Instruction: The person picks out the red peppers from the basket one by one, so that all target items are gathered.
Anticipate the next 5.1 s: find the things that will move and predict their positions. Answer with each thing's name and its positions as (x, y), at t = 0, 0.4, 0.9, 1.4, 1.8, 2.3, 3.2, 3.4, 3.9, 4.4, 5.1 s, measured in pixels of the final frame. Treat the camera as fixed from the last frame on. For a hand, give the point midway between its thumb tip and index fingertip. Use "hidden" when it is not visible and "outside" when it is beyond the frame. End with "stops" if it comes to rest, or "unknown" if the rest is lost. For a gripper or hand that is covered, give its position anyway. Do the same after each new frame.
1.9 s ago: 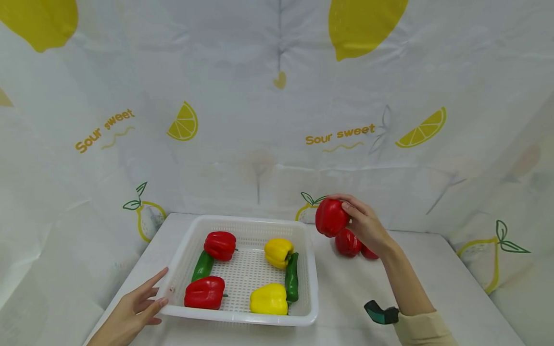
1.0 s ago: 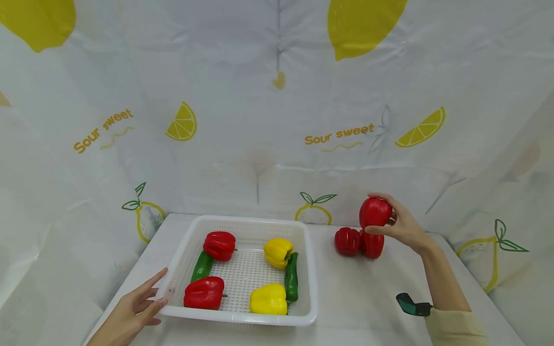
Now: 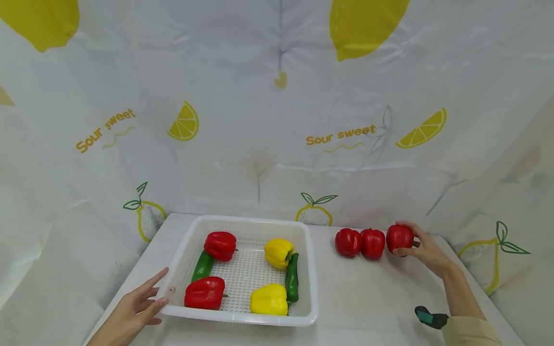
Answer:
right hand: (403, 239) (402, 244) (400, 242) (404, 232) (391, 221) (361, 212) (311, 211) (298, 212) (267, 221) (241, 231) (226, 243)

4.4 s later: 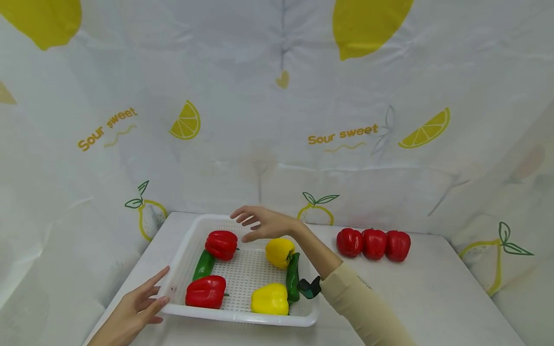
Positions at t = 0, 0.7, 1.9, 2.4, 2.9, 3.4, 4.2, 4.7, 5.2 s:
red bell pepper: (222, 244) (221, 245) (229, 266) (232, 270) (242, 273) (248, 247) (278, 218) (296, 217) (313, 216)
right hand: (242, 231) (228, 242) (231, 264) (234, 272) (241, 275) (247, 248) (281, 219) (307, 215) (323, 216)

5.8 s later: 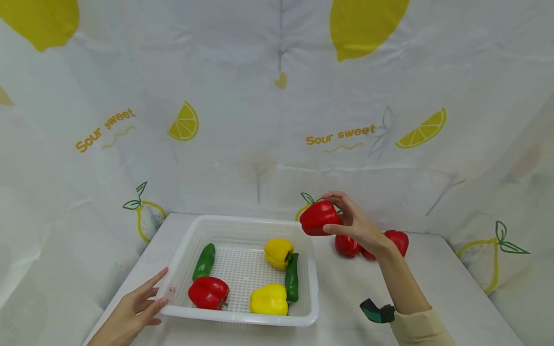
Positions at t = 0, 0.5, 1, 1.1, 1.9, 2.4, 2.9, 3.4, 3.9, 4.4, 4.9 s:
red bell pepper: (319, 218) (324, 219) (330, 218) (330, 218) (344, 226) (350, 243) (352, 260) (354, 270) stops
right hand: (331, 215) (335, 217) (339, 214) (340, 214) (346, 227) (354, 245) (358, 262) (359, 271) (359, 272) (359, 270) (363, 268)

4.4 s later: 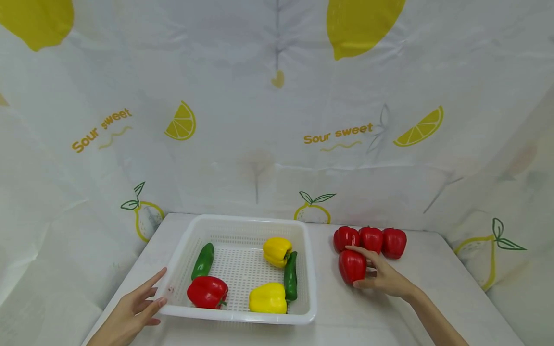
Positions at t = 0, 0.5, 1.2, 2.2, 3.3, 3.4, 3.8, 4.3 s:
right hand: (357, 268) (361, 266) (346, 249) (283, 245) (222, 267) (218, 271) (215, 279) (214, 287)

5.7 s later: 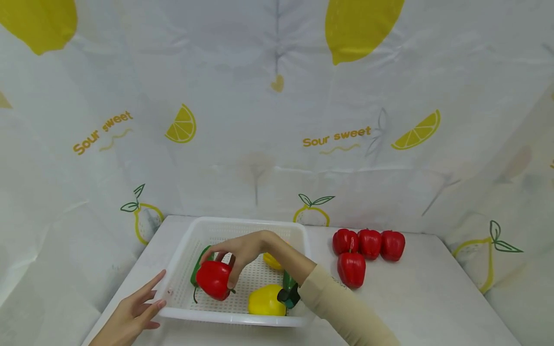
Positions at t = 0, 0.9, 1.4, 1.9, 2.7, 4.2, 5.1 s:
red bell pepper: (215, 279) (249, 232) (278, 222) (308, 219) (350, 216) (379, 236) (384, 239)
right hand: (221, 279) (256, 230) (286, 221) (314, 217) (360, 215) (394, 229) (399, 228)

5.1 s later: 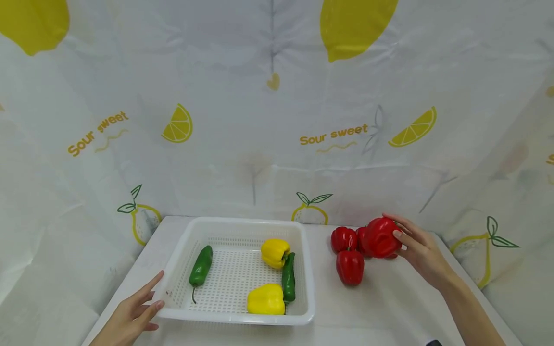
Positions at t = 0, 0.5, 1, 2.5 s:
red bell pepper: (382, 237) (387, 244) (389, 253) (377, 267)
right hand: (397, 226) (392, 235) (390, 250) (383, 265)

